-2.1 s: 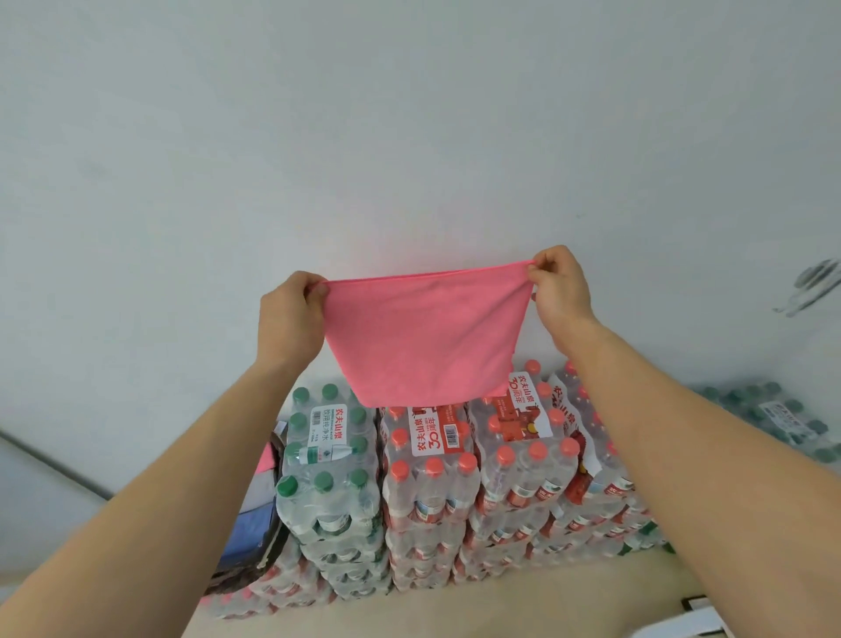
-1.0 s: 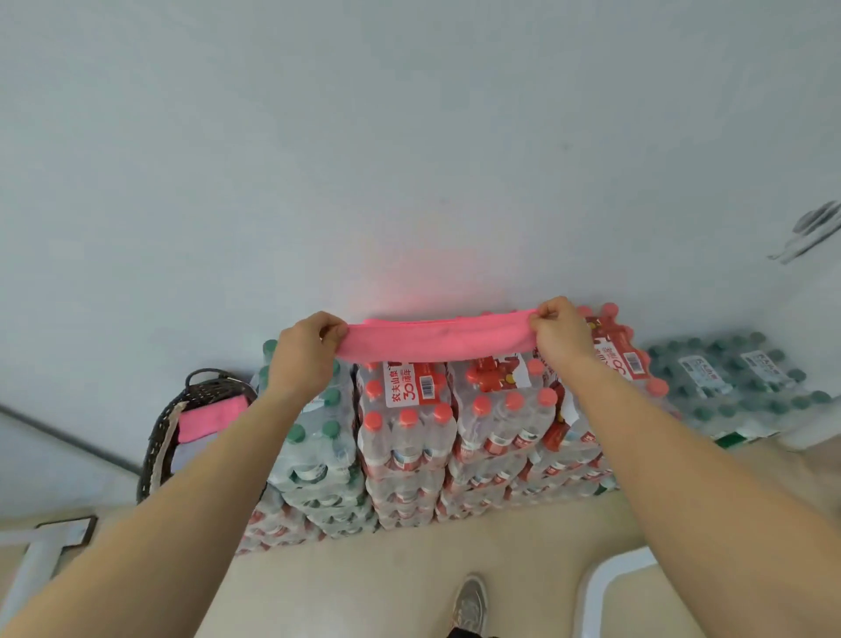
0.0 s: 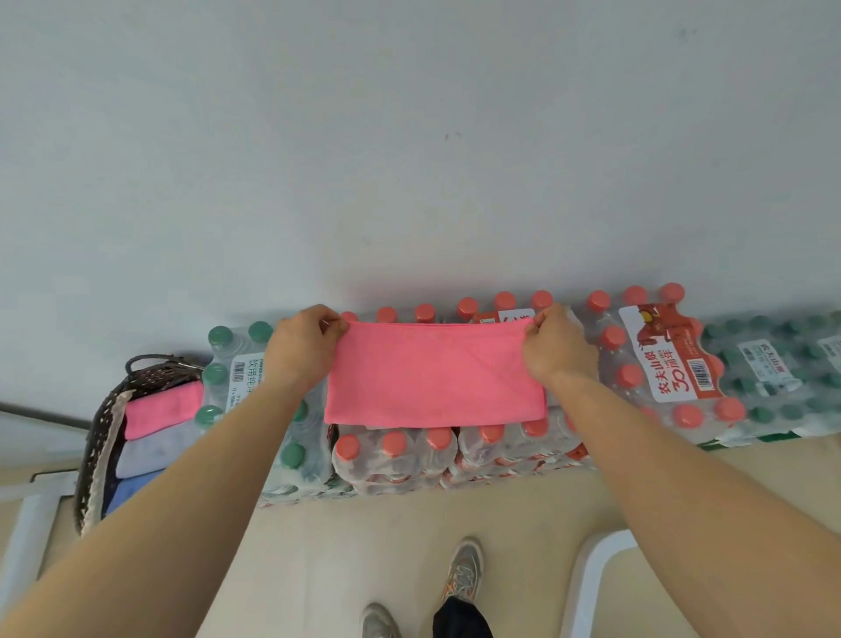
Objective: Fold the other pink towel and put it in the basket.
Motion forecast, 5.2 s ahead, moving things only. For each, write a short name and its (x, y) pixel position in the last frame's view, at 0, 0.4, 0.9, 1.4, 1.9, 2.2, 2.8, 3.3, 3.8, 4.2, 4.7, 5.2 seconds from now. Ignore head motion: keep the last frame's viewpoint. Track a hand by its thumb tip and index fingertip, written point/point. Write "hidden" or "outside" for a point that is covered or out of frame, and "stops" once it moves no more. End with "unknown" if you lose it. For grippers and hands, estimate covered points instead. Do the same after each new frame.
pink towel: (435, 374) (424, 375) (422, 376) (442, 377) (434, 379) (452, 376) (436, 379) (450, 378) (368, 391) (314, 391) (350, 395) (395, 395)
left hand: (341, 320)/(340, 322) (348, 329)/(322, 341) (352, 352)/(328, 360) (360, 358)/(339, 351) (394, 367)/(393, 338) (429, 370)/(402, 330) (376, 363)/(333, 358) (357, 367)/(351, 371) (270, 368)/(263, 366) (235, 342)/(226, 339) (319, 336)/(310, 336) (399, 354)/(389, 371)
right hand: (537, 323)/(540, 325) (504, 337)/(513, 312) (426, 370)/(439, 328) (466, 362)/(473, 320) (435, 370)/(445, 328) (472, 363)/(475, 321) (434, 381)/(435, 328) (370, 421)/(372, 369) (275, 434)/(288, 375) (326, 401)/(331, 349) (370, 399)/(372, 352) (428, 407)/(421, 356)

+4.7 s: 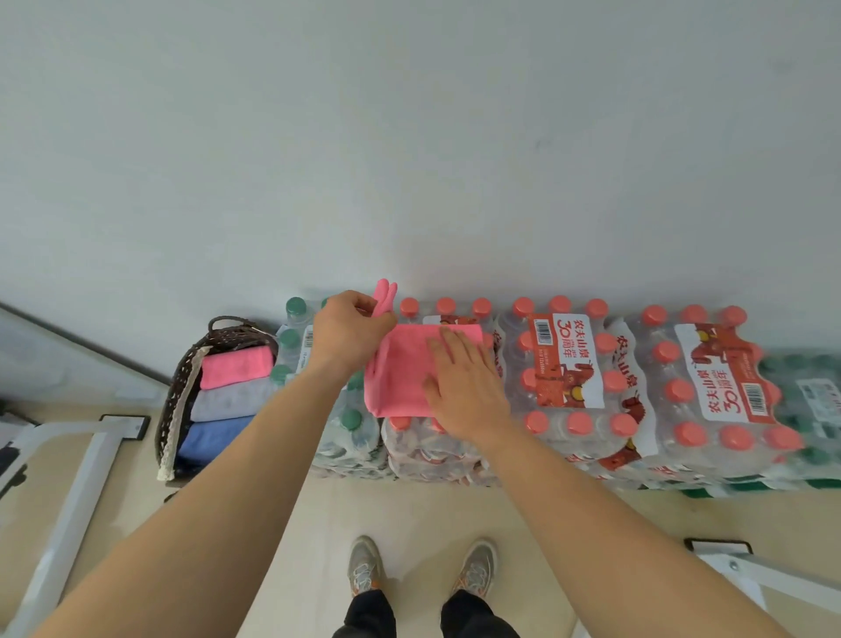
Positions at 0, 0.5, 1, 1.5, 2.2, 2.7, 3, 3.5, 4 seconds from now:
pink towel: (410, 370) (448, 376) (459, 370) (446, 366) (430, 384) (454, 382) (451, 382) (437, 352) (437, 354)
left hand: (391, 312)/(382, 312) (458, 339)/(448, 353) (452, 341)/(462, 339) (442, 370)/(430, 331) (413, 368)/(406, 329) (427, 384)/(417, 336) (422, 387)/(411, 350) (402, 354)/(390, 330) (399, 353)/(392, 334)
right hand: (427, 376)/(431, 335) (477, 392)/(475, 345) (485, 353)/(481, 325) (453, 375)/(467, 334) (435, 379)/(443, 312) (464, 380)/(461, 344) (478, 385)/(474, 346) (466, 343)/(471, 312) (479, 340)/(475, 320)

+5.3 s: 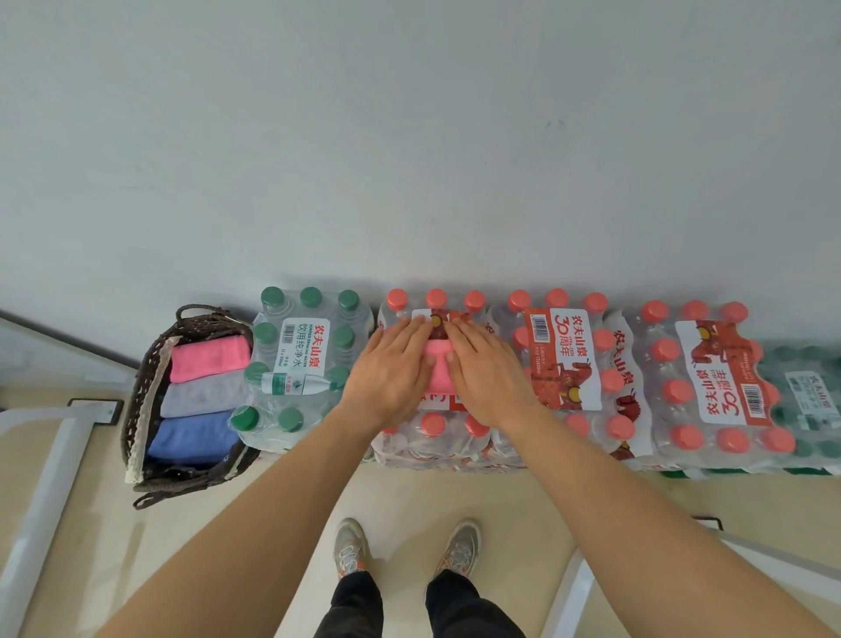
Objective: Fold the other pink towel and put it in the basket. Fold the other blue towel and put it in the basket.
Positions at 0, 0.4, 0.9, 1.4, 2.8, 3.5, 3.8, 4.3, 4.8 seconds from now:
pink towel: (438, 367) (442, 368) (442, 379) (323, 379) (204, 420) (152, 433) (143, 467) stops
left hand: (430, 353)/(429, 323) (434, 354)/(431, 316) (438, 378)/(418, 351) (315, 391)/(300, 366) (169, 437)/(177, 423) (106, 457)/(117, 440) outside/(2, 555) outside unknown
right hand: (449, 349)/(449, 323) (454, 356)/(456, 323) (446, 385)/(457, 356) (318, 390)/(324, 351) (222, 425)/(212, 409) (164, 432)/(166, 406) (52, 522)/(60, 495) outside unknown

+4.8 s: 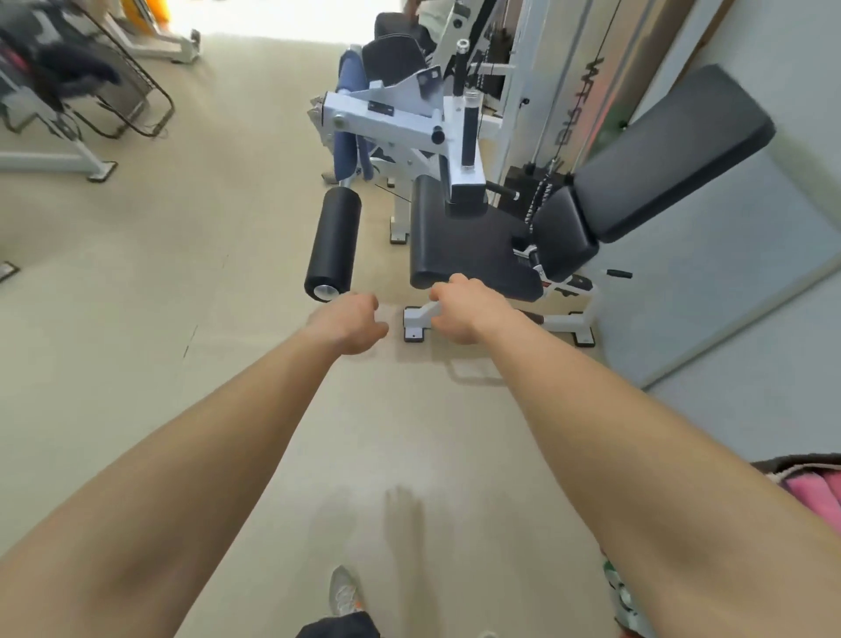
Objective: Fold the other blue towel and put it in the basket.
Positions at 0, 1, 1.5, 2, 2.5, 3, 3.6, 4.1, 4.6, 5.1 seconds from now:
blue towel: (348, 134) (348, 134) (348, 134) (367, 136) (367, 108) (422, 144) (473, 413) (616, 506) outside outside
left hand: (381, 322)/(371, 302) (280, 106)/(278, 102) (322, 69)/(322, 64) (353, 65)/(361, 60) (356, 27)/(363, 29) (422, 52)/(428, 57) (507, 335)/(515, 343) (683, 459)/(705, 455) outside outside
right hand: (442, 312)/(438, 297) (316, 97)/(321, 90) (340, 69)/(351, 63) (345, 69)/(358, 72) (359, 47)/(358, 45) (420, 92)/(416, 91) (508, 346)/(540, 350) (707, 507)/(702, 496) outside outside

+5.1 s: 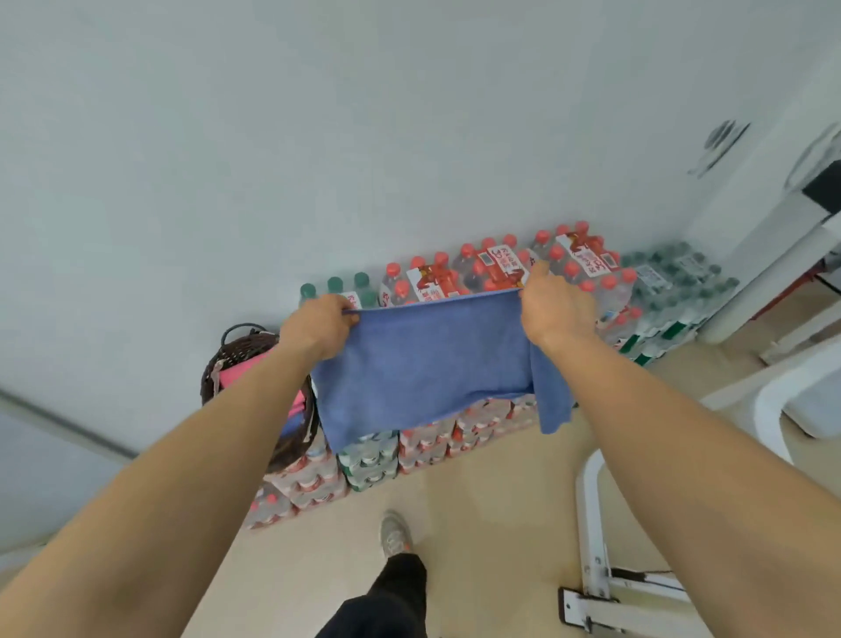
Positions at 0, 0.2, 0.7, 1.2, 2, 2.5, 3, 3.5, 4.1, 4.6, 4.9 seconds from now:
blue towel: (440, 362) (428, 309) (418, 296) (435, 289) (426, 290) (450, 282) (451, 284) (449, 282) (426, 282) stops
left hand: (352, 313)/(349, 321) (349, 269)/(348, 276) (341, 270)/(349, 264) (398, 287)/(394, 273) (484, 264)/(469, 248) (504, 273)/(471, 246) (486, 266)/(456, 245) (340, 302)/(326, 295) (308, 286)/(309, 286) (430, 277)/(432, 265) (481, 291)/(477, 268)
right hand: (551, 303)/(549, 268) (523, 249)/(512, 232) (480, 236)/(474, 230) (471, 262)/(466, 250) (517, 253)/(525, 259) (561, 224)/(552, 227) (509, 242)/(513, 231) (386, 315)/(384, 307) (329, 342)/(329, 338) (443, 288)/(448, 279) (506, 288)/(523, 276)

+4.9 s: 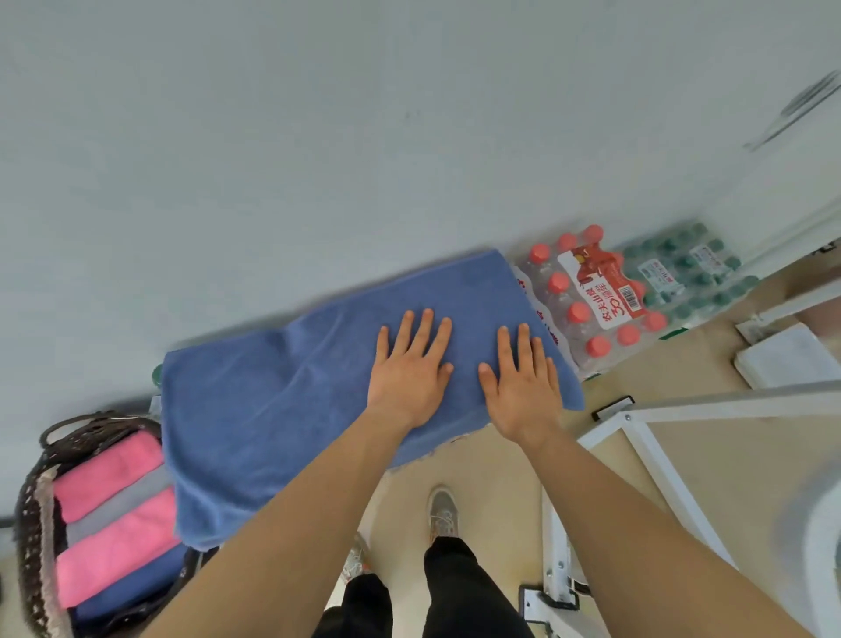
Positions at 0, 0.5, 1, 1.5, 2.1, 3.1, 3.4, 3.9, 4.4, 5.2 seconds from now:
blue towel: (361, 384) (361, 384) (344, 402) (322, 416) (337, 428) (500, 392) (530, 371) (516, 352) (480, 352) (432, 355)
left hand: (447, 361)/(441, 319) (311, 364)/(293, 324) (167, 374)/(151, 355) (137, 384)/(137, 356) (131, 338)/(139, 333) (475, 241)/(480, 237) (520, 234)/(525, 229) (508, 263)/(513, 243) (362, 322)/(347, 301) (297, 320)/(283, 313)
right hand: (485, 364)/(509, 330) (346, 390)/(367, 344) (181, 503)/(208, 483) (186, 515)/(183, 502) (233, 507)/(225, 509) (564, 401)/(571, 414) (604, 382)/(605, 391) (586, 362)/(592, 352) (466, 337)/(458, 299) (340, 377)/(335, 335)

